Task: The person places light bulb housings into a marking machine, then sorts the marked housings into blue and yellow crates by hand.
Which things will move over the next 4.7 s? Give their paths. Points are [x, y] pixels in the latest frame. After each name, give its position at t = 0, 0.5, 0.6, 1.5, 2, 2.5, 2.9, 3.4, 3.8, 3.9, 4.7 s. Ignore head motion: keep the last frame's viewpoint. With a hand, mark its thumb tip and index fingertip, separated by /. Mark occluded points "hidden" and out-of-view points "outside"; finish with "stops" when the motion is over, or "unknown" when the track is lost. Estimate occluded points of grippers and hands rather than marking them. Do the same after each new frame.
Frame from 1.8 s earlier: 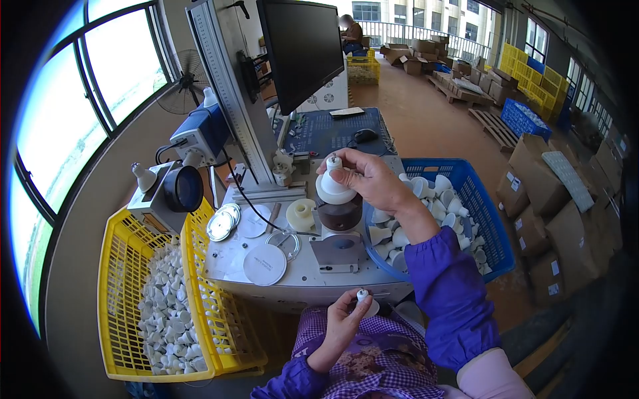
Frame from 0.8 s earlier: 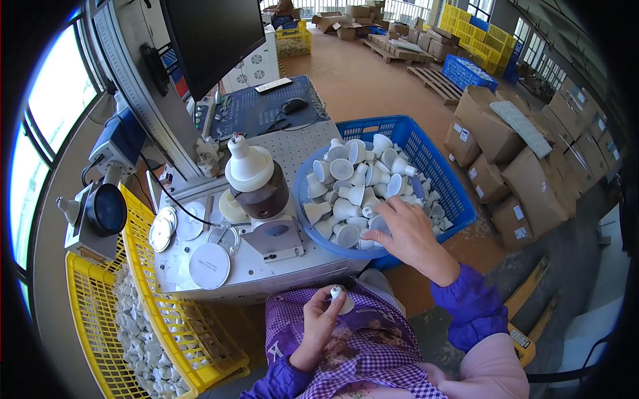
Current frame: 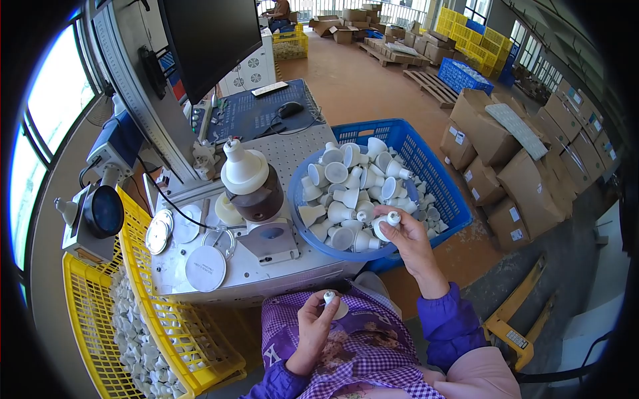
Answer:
white bulb housing: [334, 304] [307, 306] [256, 278] [244, 277] [307, 307] [310, 313] [317, 312] [314, 314] [316, 317] [306, 314] [205, 183]
white bulb housing: [240, 163] [240, 163] [240, 163] [266, 257] [320, 300] [324, 309] [330, 308] [330, 310] [335, 308] [331, 304] [238, 154]
white bulb housing: [386, 225] [381, 223] [372, 219] [241, 163] [238, 163] [241, 163] [241, 163] [241, 163] [241, 163] [241, 163] [247, 169]
white bulb housing: hidden hidden hidden hidden hidden hidden [401, 213] [390, 217] [384, 219] [386, 218] [317, 174]
left hand: [336, 300]/[336, 293] [317, 290]/[314, 290] [279, 257]/[269, 258] [264, 259]/[256, 250] [320, 298]/[314, 293] [325, 306]/[319, 303] [332, 306]/[325, 303] [331, 307]/[326, 305] [333, 307]/[328, 300] [330, 304]/[325, 295] [225, 139]/[229, 144]
right hand: [381, 225]/[376, 212] [378, 225]/[383, 211] [371, 223]/[374, 207] [227, 161]/[230, 145] [226, 164]/[225, 154] [279, 190]/[282, 157] [409, 220]/[416, 203] [395, 221]/[396, 208] [388, 223]/[390, 210] [388, 221]/[392, 208] [319, 172]/[328, 156]

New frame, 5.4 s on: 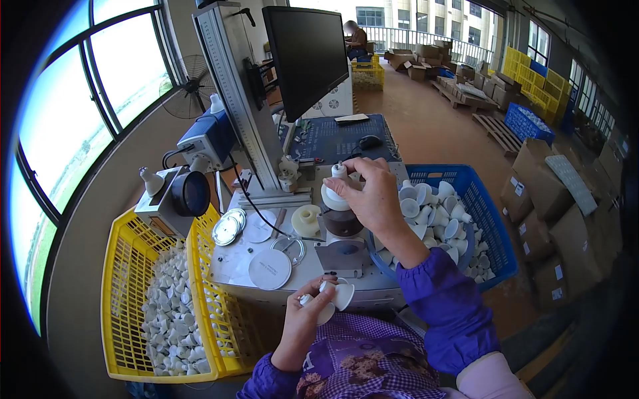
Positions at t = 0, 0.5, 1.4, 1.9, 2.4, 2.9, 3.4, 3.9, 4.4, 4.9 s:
white bulb housing: [318, 309] [351, 328] [362, 332] [360, 334] [278, 327] hidden hidden hidden hidden hidden
white bulb housing: [338, 293] [371, 318] [379, 325] [378, 326] [289, 306] hidden hidden hidden hidden hidden
white bulb housing: [337, 184] [339, 183] [339, 184] [339, 184] [339, 184] [339, 184] [337, 180] [333, 279] [364, 319] [374, 332]
white bulb housing: hidden hidden [462, 212] [460, 211] [461, 207] [442, 211] [383, 176] [339, 183] [340, 183] [337, 187]
left hand: [329, 288]/[332, 280] [366, 313]/[367, 309] [377, 319]/[378, 320] [375, 321]/[377, 319] [279, 306]/[281, 298] [183, 296]/[175, 292] [349, 177]/[337, 163] [339, 275]/[339, 265] [370, 315]/[370, 310] [380, 328]/[380, 325]
right hand: [327, 183]/[343, 171] [332, 180]/[344, 165] [465, 218]/[470, 208] [468, 220]/[472, 210] [462, 212]/[467, 202] [446, 212]/[451, 200] [384, 170]/[390, 165] [327, 181]/[344, 169] [324, 184]/[341, 175] [324, 187]/[344, 180]

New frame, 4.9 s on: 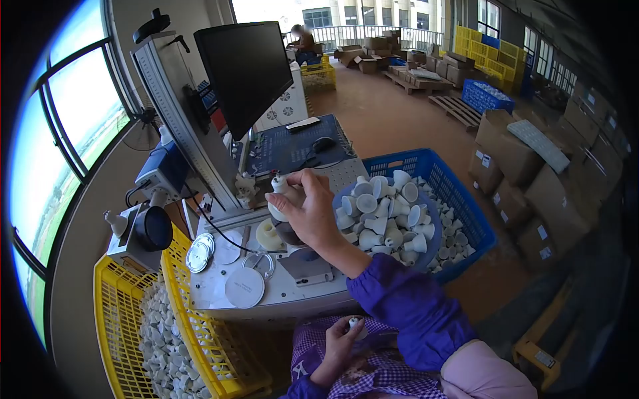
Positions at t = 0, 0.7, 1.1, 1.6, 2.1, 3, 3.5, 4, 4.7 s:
white bulb housing: [357, 327] [357, 324] [356, 326] [355, 326] [325, 318] [251, 271] [345, 318] [350, 328] [356, 331]
white bulb housing: [284, 195] [284, 192] [284, 192] [284, 192] [284, 192] [273, 253] [359, 312] [364, 325] [370, 329]
white bulb housing: hidden hidden [407, 185] [419, 182] [398, 211] [286, 190] stops
left hand: [361, 322]/[361, 319] [360, 318]/[361, 318] [360, 318]/[360, 319] [359, 318]/[359, 318] [343, 304]/[333, 314] [269, 253]/[257, 244] [358, 311]/[353, 307] [365, 322]/[360, 320] [371, 326]/[365, 323]
right hand: [268, 197]/[287, 187] [394, 167]/[393, 163] [414, 187]/[406, 181] [412, 187]/[415, 175] [392, 211]/[389, 205] [274, 189]/[279, 173] [273, 192]/[280, 178] [294, 208]/[301, 180] [410, 193]/[424, 189]

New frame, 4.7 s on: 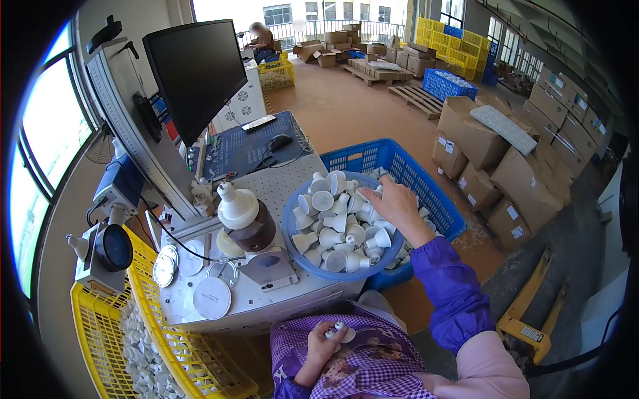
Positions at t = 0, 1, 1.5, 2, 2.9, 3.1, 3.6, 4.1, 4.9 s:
white bulb housing: [330, 334] [308, 335] [228, 222] [188, 303] [311, 336] [312, 339] [302, 339] hidden hidden
white bulb housing: [344, 331] [333, 323] [258, 204] [208, 272] [328, 322] [328, 327] [315, 323] hidden hidden
white bulb housing: hidden [357, 213] [323, 203] [234, 200] stops
white bulb housing: hidden hidden hidden hidden hidden hidden [373, 218] [365, 223] [335, 239]
left hand: [345, 328]/[339, 326] [330, 325]/[326, 317] [245, 195]/[236, 191] [192, 276]/[194, 266] [321, 321]/[322, 316] [322, 324]/[323, 319] [308, 322]/[308, 317] [140, 369]/[137, 370] [223, 230]/[207, 218]
right hand: [369, 190]/[384, 184] [351, 214]/[349, 200] [317, 206]/[315, 189] [221, 200]/[223, 186] [227, 207]/[232, 186] [299, 215]/[302, 194] [379, 227]/[383, 214] [371, 225]/[373, 214] [340, 237]/[343, 224]

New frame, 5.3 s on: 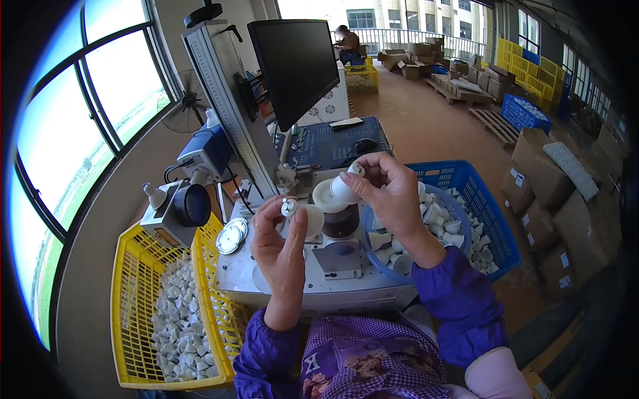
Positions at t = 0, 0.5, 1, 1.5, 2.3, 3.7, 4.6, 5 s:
white bulb housing: [303, 216] [363, 308] [370, 321] stops
white bulb housing: [347, 185] [329, 188] [328, 187] [328, 187] [351, 192] [367, 190] [378, 197] [382, 209]
left hand: [303, 214]/[292, 203] [364, 304]/[360, 301] [372, 316]/[367, 314] stops
right hand: [345, 175]/[354, 168] [319, 190]/[333, 179] [316, 188]/[334, 181] [321, 184]/[333, 175] [361, 187]/[351, 179] [375, 187]/[368, 177] [385, 192]/[378, 183] [391, 204]/[383, 194]

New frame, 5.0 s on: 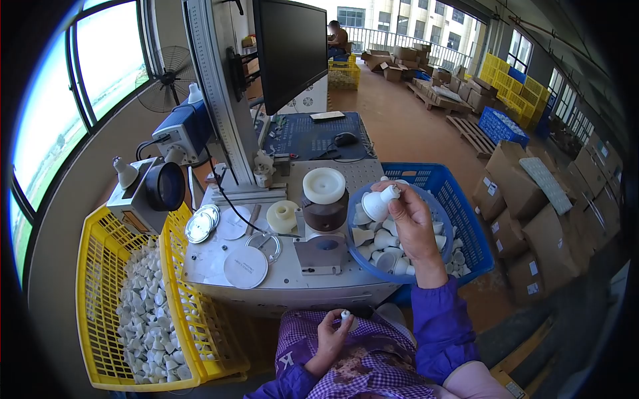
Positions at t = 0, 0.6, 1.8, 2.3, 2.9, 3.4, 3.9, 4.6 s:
white bulb housing: [347, 319] [346, 319] [287, 314] [264, 317] [263, 326] [280, 323] [312, 326] [331, 326]
white bulb housing: [378, 203] [385, 223] [323, 293] [281, 285] [262, 208] stops
left hand: [351, 316]/[346, 312] [349, 316]/[346, 313] [304, 320]/[255, 298] [275, 318]/[247, 304] [271, 324]/[261, 317] [290, 324]/[280, 317] [322, 326]/[314, 321] [342, 327]/[333, 320]
right hand: [391, 199]/[380, 188] [398, 220]/[387, 209] [326, 290]/[322, 279] [279, 283]/[280, 273] [260, 203]/[267, 197] [279, 279]/[273, 269] [419, 208]/[422, 194] [404, 175]/[404, 167]

